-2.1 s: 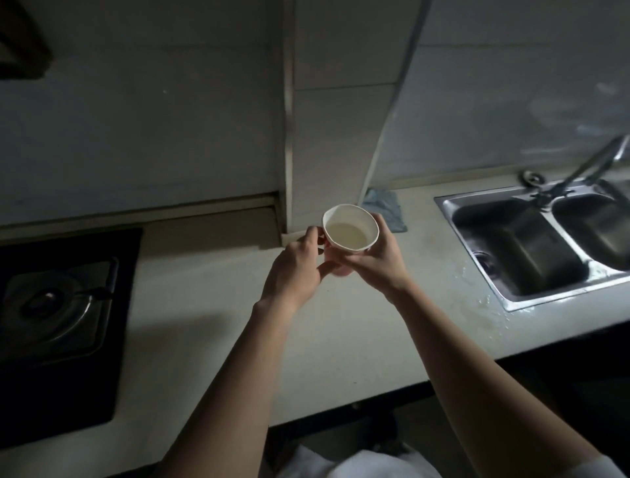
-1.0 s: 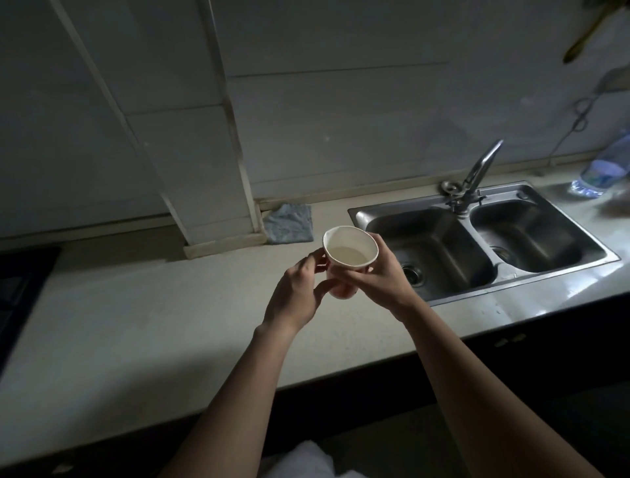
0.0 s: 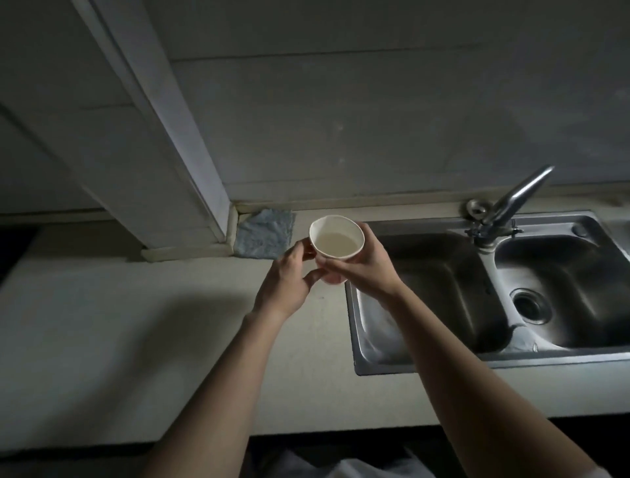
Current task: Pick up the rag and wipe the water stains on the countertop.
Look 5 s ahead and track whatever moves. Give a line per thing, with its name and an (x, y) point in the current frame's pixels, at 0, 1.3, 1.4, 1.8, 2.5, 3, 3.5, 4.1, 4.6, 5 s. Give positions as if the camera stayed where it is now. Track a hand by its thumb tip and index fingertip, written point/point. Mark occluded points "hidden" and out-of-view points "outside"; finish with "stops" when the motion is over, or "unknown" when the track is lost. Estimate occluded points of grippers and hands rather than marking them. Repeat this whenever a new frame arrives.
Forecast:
red paper cup: (336, 248) (327, 213) stops
gray-blue rag: (264, 234) (264, 234) (264, 234) (264, 234) (264, 234) (264, 234) (266, 233) (254, 233) (252, 280) (170, 307)
left hand: (324, 270)/(315, 242) (315, 225)/(311, 210) (314, 224)/(310, 210) (314, 227)/(310, 213) (275, 252)/(270, 252) (246, 243)/(248, 234) (254, 241)/(256, 231) (239, 232)/(250, 196) (250, 277)/(253, 266) (136, 296)/(117, 287)
right hand: (318, 261)/(340, 226) (316, 217)/(332, 196) (317, 219)/(333, 197) (316, 222)/(334, 200) (308, 251)/(313, 247) (282, 231)/(287, 225) (275, 217)/(285, 218) (260, 221)/(264, 223) (254, 253)/(249, 256) (166, 256)/(177, 248)

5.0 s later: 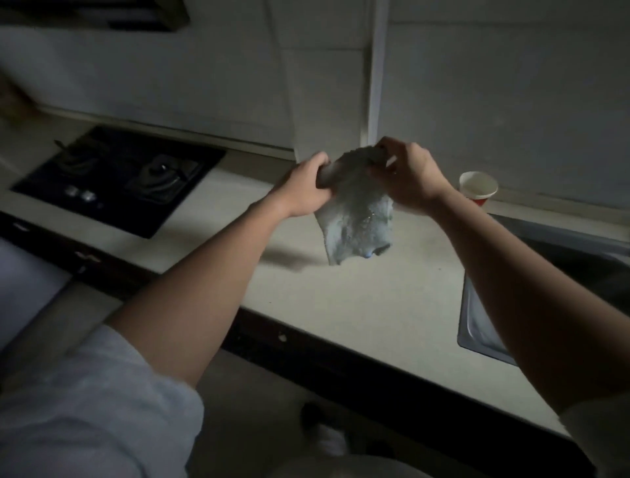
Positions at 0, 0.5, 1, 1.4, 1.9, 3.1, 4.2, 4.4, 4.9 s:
gray-blue rag: (355, 205) (238, 195) (150, 194) (181, 205) (192, 218) (205, 237) (223, 196) (225, 197) (242, 214)
left hand: (332, 191)/(325, 179) (207, 167)/(199, 156) (136, 163)/(117, 158) (164, 191)/(152, 180) (183, 209)/(180, 203) (205, 219)/(214, 213) (218, 189)/(228, 184) (222, 192)/(230, 188) (238, 213)/(243, 208)
right hand: (372, 163)/(377, 161) (249, 154)/(253, 149) (169, 158)/(165, 156) (196, 183)/(197, 182) (210, 206)/(212, 204) (227, 212)/(236, 211) (213, 204)/(223, 186) (209, 208)/(226, 188) (228, 223)/(241, 204)

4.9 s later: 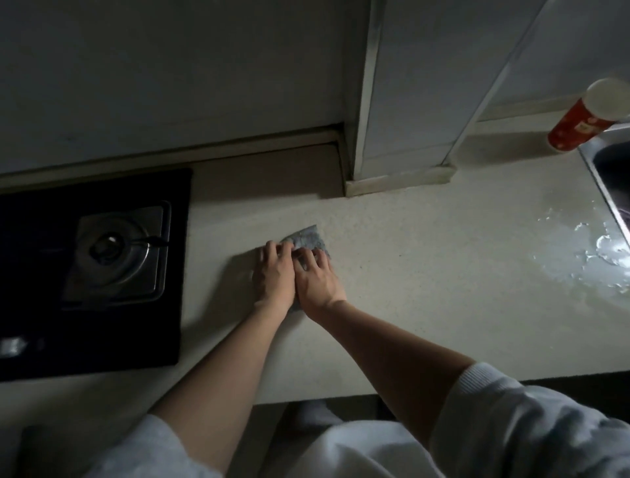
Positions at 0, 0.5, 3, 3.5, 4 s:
gray-blue rag: (297, 262) (341, 304) (269, 249) (336, 246) (277, 272)
left hand: (290, 262)/(288, 249) (335, 307)/(334, 291) (254, 254)/(254, 232) (328, 247)/(330, 229) (267, 278)/(271, 260)
right hand: (292, 286)/(291, 249) (336, 337)/(336, 294) (262, 274)/(254, 245) unknown

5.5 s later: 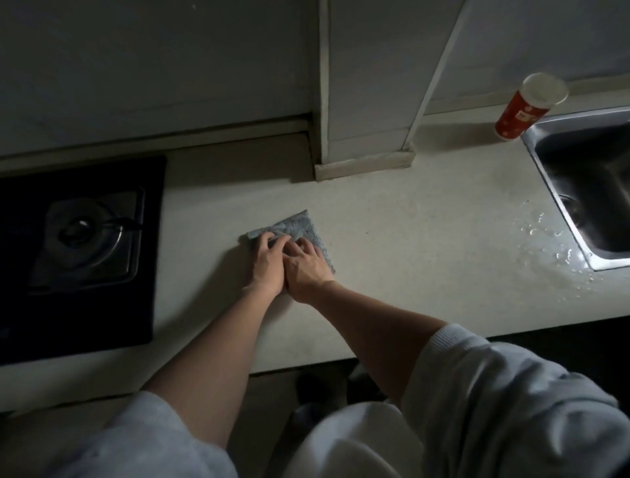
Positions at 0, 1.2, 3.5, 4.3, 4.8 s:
gray-blue rag: (289, 249) (410, 275) (341, 244) (373, 281) (471, 257)
left hand: (292, 243)/(289, 237) (405, 277)/(400, 258) (335, 245)/(333, 234) (383, 277)/(377, 272) (473, 260)/(464, 246)
right hand: (279, 278)/(271, 247) (403, 304)/(396, 270) (337, 279)/(329, 239) (373, 317)/(361, 281) (468, 292)/(457, 257)

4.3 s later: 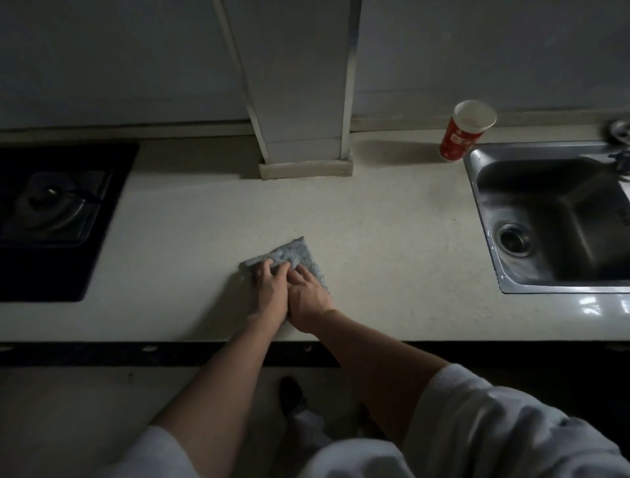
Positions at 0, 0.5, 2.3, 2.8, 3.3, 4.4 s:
gray-blue rag: (285, 273) (384, 264) hidden (352, 212) (285, 259) (416, 272)
left hand: (292, 269)/(291, 265) (385, 266)/(382, 253) unknown
right hand: (280, 306)/(277, 272) (375, 296)/(373, 263) unknown

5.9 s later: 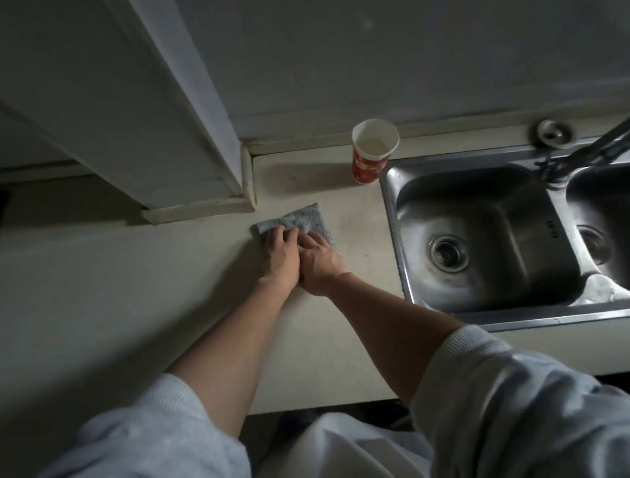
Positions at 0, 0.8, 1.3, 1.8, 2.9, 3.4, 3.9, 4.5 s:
gray-blue rag: (295, 239) (310, 264) (252, 323) (334, 334) (272, 297) (289, 238) (370, 224) (310, 269)
left hand: (294, 236)/(287, 226) (298, 268)/(297, 249) (244, 330)/(246, 309) (332, 348)/(325, 321) (265, 308)/(258, 286) (283, 248)/(282, 227) (369, 232)/(368, 219) (305, 277)/(305, 258)
right hand: (288, 274)/(286, 238) (296, 302)/(293, 259) (245, 369)/(237, 327) (346, 376)/(325, 341) (275, 328)/(256, 299) (288, 272)/(279, 239) (368, 257)/(360, 230) (306, 301)/(298, 272)

